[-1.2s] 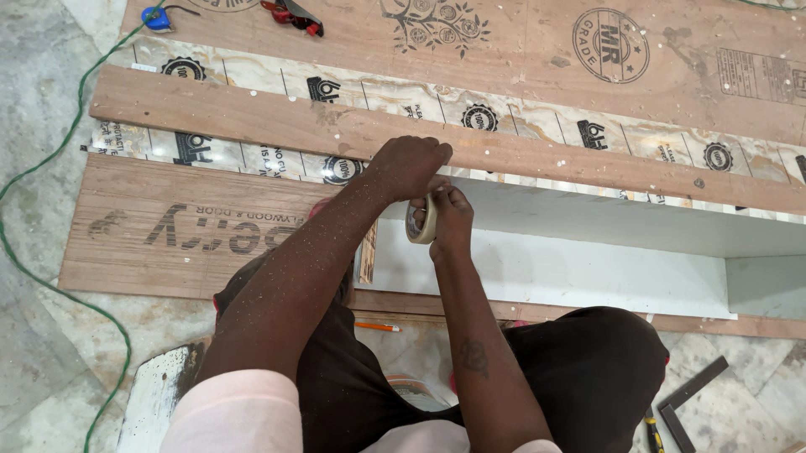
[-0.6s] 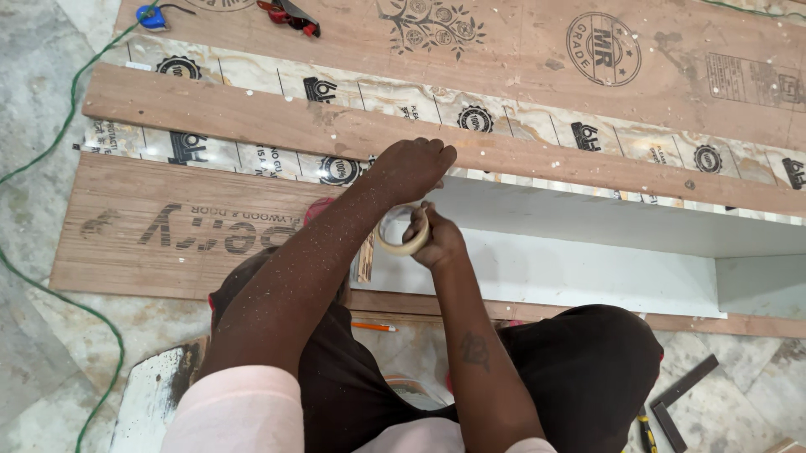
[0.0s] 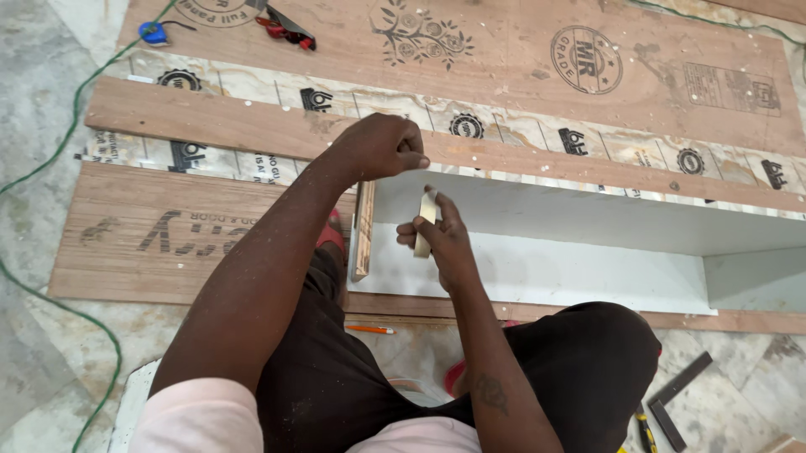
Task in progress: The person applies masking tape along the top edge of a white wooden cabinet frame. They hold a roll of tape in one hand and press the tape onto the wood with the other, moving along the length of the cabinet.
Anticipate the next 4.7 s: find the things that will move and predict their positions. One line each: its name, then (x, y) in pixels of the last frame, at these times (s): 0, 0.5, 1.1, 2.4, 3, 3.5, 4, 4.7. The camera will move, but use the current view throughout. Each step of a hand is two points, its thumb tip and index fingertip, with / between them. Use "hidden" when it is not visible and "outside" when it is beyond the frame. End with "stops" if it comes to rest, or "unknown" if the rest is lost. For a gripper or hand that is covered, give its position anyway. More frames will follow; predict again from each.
roll of cream masking tape: (426, 226) (420, 207) (399, 217) (391, 218) stops
left hand: (422, 170)/(412, 153) (429, 172)/(417, 164) (420, 152)/(409, 147) (417, 166)/(400, 162) (413, 175)/(396, 164) (405, 183)/(396, 161) (401, 179)/(400, 158) (399, 183)/(398, 161)
right hand: (417, 218)/(427, 190) (422, 191)/(443, 168) (408, 188)/(403, 185) (401, 182)/(397, 195) (404, 176)/(395, 187) (404, 180)/(399, 187) (408, 186)/(402, 184) (405, 187)/(396, 185)

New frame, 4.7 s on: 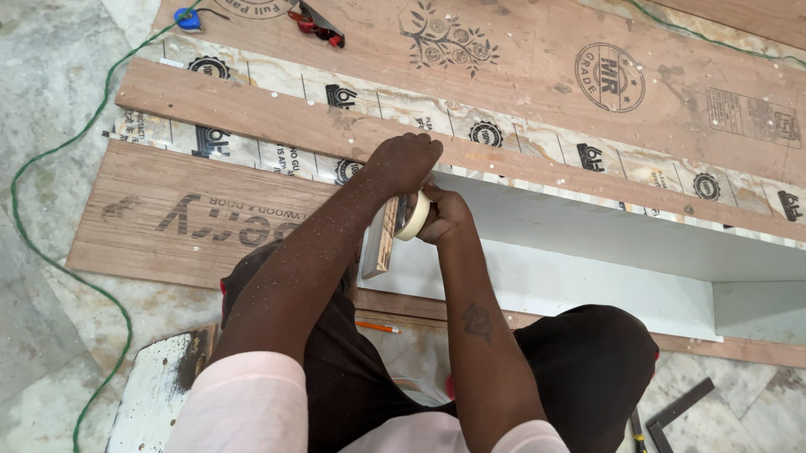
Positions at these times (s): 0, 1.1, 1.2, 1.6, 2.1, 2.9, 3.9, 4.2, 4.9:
roll of cream masking tape: (412, 215) (452, 212) (450, 209) (432, 211) (412, 227) (403, 221) (401, 220) (397, 220) (400, 213)
left hand: (424, 179)/(425, 157) (453, 180)/(444, 157) (457, 183)/(446, 163) (444, 150)/(429, 145) (425, 152)/(418, 143) (423, 149)/(414, 145) (416, 160)/(405, 160) (411, 163)/(396, 167) (410, 174)/(411, 156)
right hand: (428, 184)/(420, 182) (445, 200)/(461, 164) (444, 193)/(463, 155) (431, 187)/(454, 169) (416, 197)/(411, 205) (408, 189)/(406, 205) (404, 185)/(402, 199) (402, 184)/(401, 196) (409, 186)/(404, 186)

